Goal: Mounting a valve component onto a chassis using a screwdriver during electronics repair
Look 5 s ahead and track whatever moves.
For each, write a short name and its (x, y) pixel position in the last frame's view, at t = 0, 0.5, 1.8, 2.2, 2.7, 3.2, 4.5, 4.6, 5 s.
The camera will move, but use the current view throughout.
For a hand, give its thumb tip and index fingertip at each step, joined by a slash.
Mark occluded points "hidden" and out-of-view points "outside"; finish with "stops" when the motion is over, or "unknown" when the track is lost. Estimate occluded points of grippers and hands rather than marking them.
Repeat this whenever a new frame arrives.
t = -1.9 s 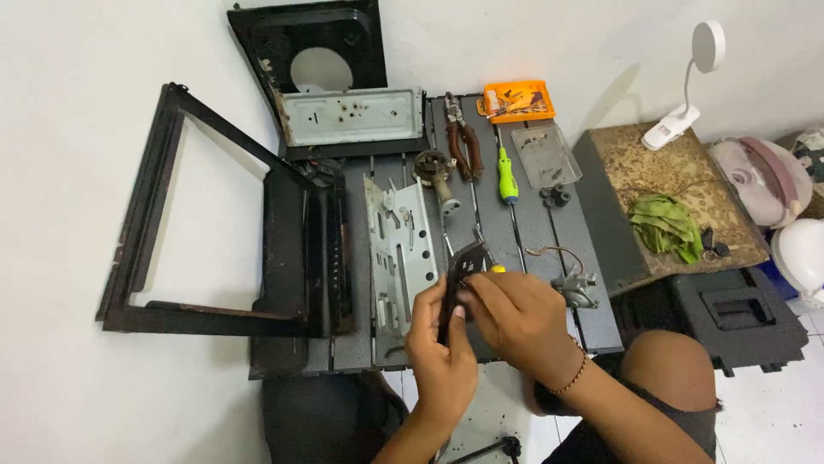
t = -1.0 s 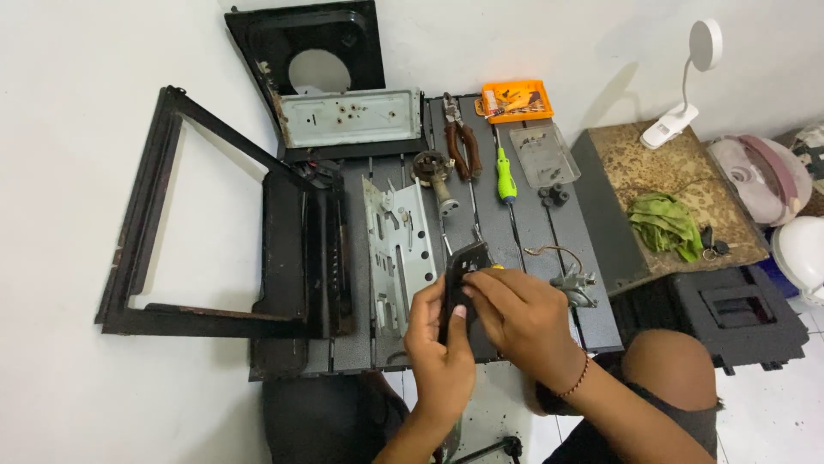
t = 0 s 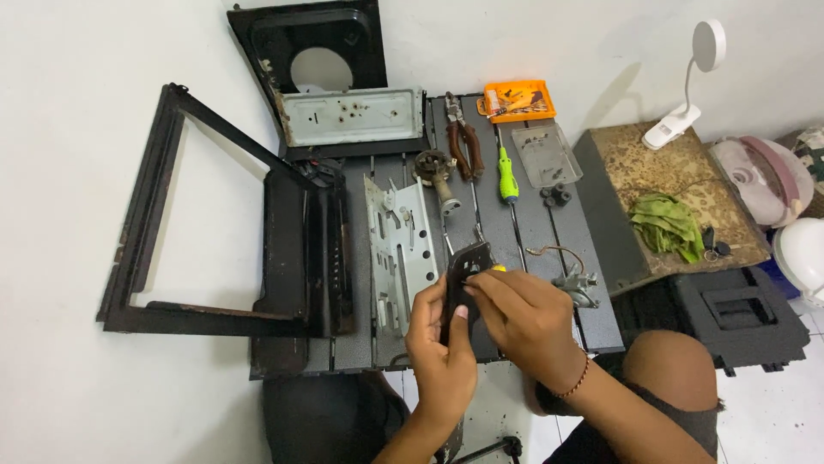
black stove control panel with valve: (460, 291) (459, 292) (459, 291) (461, 292) (459, 292) (422, 297) (394, 281) stops
yellow and black screwdriver: (498, 268) (498, 268) (498, 268) (499, 270) (499, 271) (500, 272) (485, 286) stops
left hand: (457, 308)/(451, 279) (459, 310)/(454, 283) (458, 306)/(455, 280) (461, 307)/(458, 279) (456, 305)/(455, 276) (415, 297)/(400, 273) (394, 301)/(382, 270) stops
right hand: (472, 284)/(473, 280) (472, 285)/(478, 284) (466, 292)/(472, 275) (472, 279)/(479, 281) (470, 287)/(477, 281) (493, 284)/(517, 293) (494, 295)/(489, 280) (489, 295)/(486, 285) (504, 308)/(503, 277)

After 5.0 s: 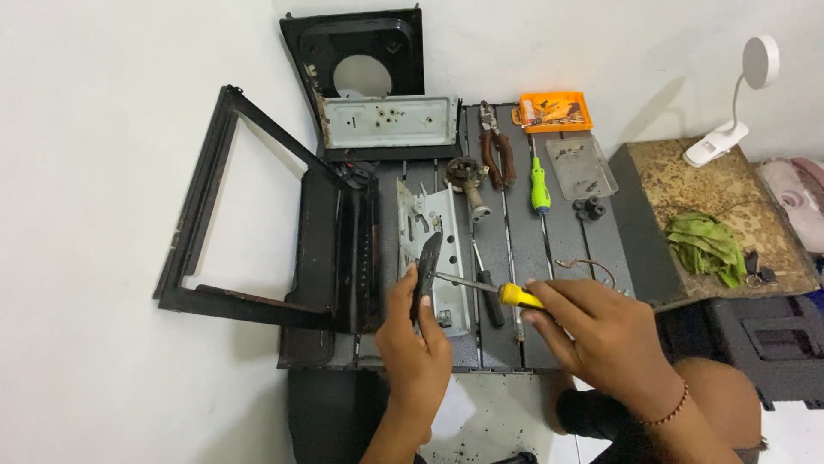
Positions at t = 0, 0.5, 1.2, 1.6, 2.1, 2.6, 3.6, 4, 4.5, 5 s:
right hand: (530, 316)/(531, 285) (542, 316)/(547, 300) (542, 312)/(539, 281) (547, 313)/(557, 288) (533, 327)/(545, 279) (539, 323)/(545, 292) (525, 335)/(541, 295) (538, 326)/(542, 306) (540, 322)/(540, 302) (545, 322)/(554, 304)

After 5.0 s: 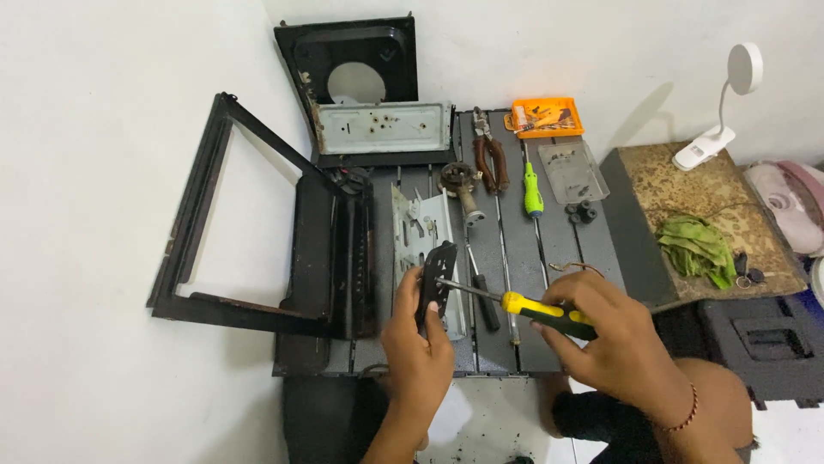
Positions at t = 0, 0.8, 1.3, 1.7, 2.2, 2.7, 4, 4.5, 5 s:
black stove control panel with valve: (435, 287) (438, 291) (436, 343) (451, 347) (483, 357) (494, 368) (638, 372) (522, 358) (435, 334)
yellow and black screwdriver: (516, 303) (515, 305) (543, 275) (526, 286) (534, 292) stops
left hand: (429, 307)/(420, 268) (432, 307)/(424, 267) (425, 299)/(429, 274) (441, 297)/(450, 277) (479, 311)/(491, 299) (493, 312)/(502, 327) (617, 454)/(613, 416) (442, 362)/(464, 322) (424, 361)/(424, 300)
right hand: (540, 324)/(549, 306) (538, 326)/(534, 301) (549, 290)/(563, 293) (524, 305)/(541, 309) (524, 292)/(510, 272) (528, 302)/(519, 297) (752, 265)/(748, 261) (669, 370)/(686, 331) (590, 296)/(552, 278)

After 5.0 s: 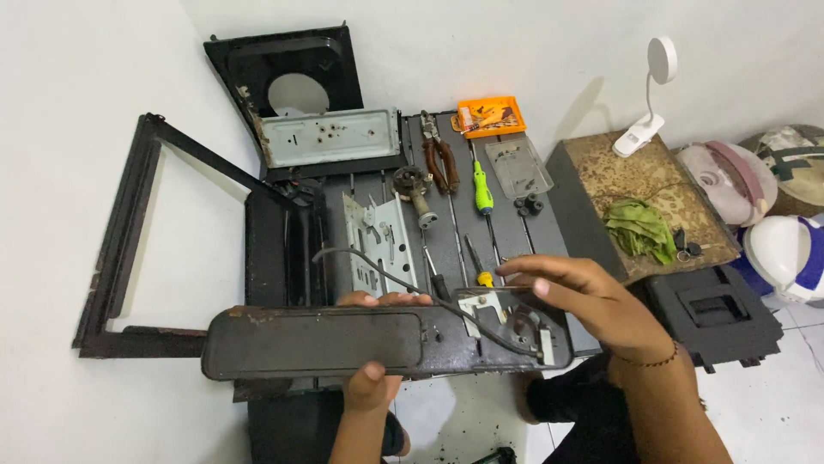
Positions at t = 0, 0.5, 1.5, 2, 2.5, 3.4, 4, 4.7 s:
black stove control panel with valve: (386, 339) (383, 343) (404, 320) (327, 338) (357, 316) (451, 249) (415, 301) (400, 283)
left hand: (375, 367)/(374, 306) (402, 371)/(386, 312) (424, 329)/(407, 290) (310, 323)/(349, 296) (361, 300)/(365, 292) (350, 315)/(346, 323) (411, 312)/(415, 323) (387, 297)/(394, 301)
right hand: (533, 284)/(500, 271) (505, 291)/(484, 270) (490, 339)/(467, 329) (474, 292)/(453, 285) (396, 404)/(381, 312) (460, 298)/(458, 269) (420, 353)/(414, 327) (391, 332)/(412, 305)

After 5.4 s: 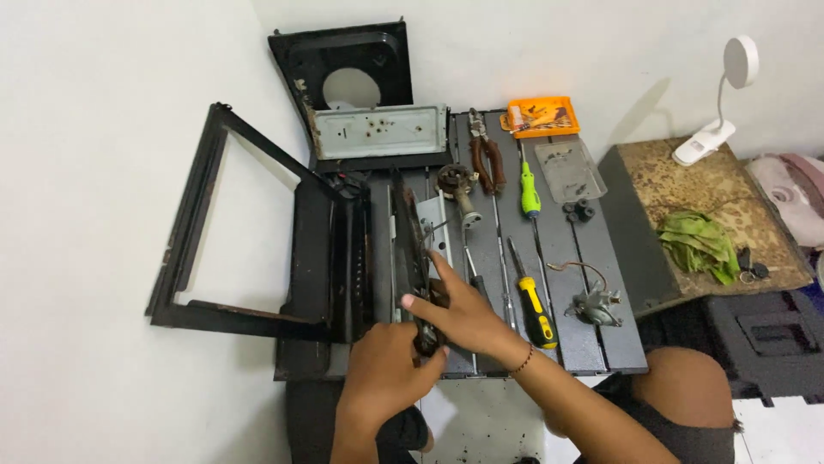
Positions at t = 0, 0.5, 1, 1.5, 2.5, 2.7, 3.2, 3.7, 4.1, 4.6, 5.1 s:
black stove control panel with valve: (416, 264) (414, 264) (416, 287) stops
black rectangular metal chassis frame: (263, 240) (263, 240) (263, 240) (261, 249) (234, 364) (324, 371) (532, 270) (538, 273) (533, 275) (493, 298) (554, 431)
long black metal side panel: (309, 271) (309, 271) (309, 271) (309, 271) (309, 271) (309, 271) (309, 271) (303, 281) (321, 314) (334, 346) (321, 354)
left hand: (445, 352)/(416, 371) (425, 352)/(409, 366) (353, 383)/(336, 380) (285, 318)/(295, 303) outside outside (295, 381)/(325, 405) (309, 374)/(325, 398) (307, 413)/(311, 404) (258, 414)/(324, 390) (261, 436)/(319, 398)
right hand: (408, 299)/(430, 248) (418, 343)/(423, 291) (490, 379)/(487, 330) (487, 396)/(485, 360) (452, 439)/(446, 368) outside/(448, 387) (611, 345)/(596, 325) (607, 346)/(598, 316) (601, 341)/(591, 322) (608, 334)/(560, 319) outside/(611, 379)

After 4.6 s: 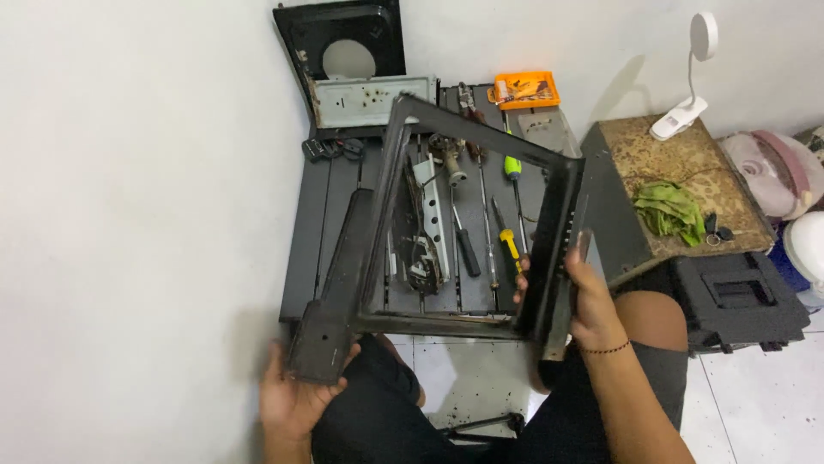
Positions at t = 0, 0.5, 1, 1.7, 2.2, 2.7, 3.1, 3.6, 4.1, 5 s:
black rectangular metal chassis frame: (476, 232) (521, 320) (479, 249) (454, 247) (517, 185) (430, 184) (522, 232) (482, 240) (484, 246) (380, 288)
long black metal side panel: (337, 286) (326, 284) (325, 255) (341, 264) (340, 251) (340, 251) (340, 251) (340, 251) (340, 251) (335, 261)
left hand: (271, 340)/(328, 324) (276, 349)/(325, 325) (294, 299)/(338, 287) (327, 305)/(320, 295) (456, 368)/(457, 340) (454, 360)/(424, 305) (411, 325)/(404, 302) (385, 329)/(396, 321) (401, 379)/(353, 292) (315, 354)/(329, 344)
right hand: (571, 255)/(533, 250) (550, 373)/(566, 277) (542, 307)/(553, 305) (500, 302)/(497, 298) (504, 296)/(520, 264) (594, 287)/(508, 247) (612, 262)/(549, 223) (584, 252)/(552, 237) (596, 251)/(563, 243) (349, 324)/(359, 298)

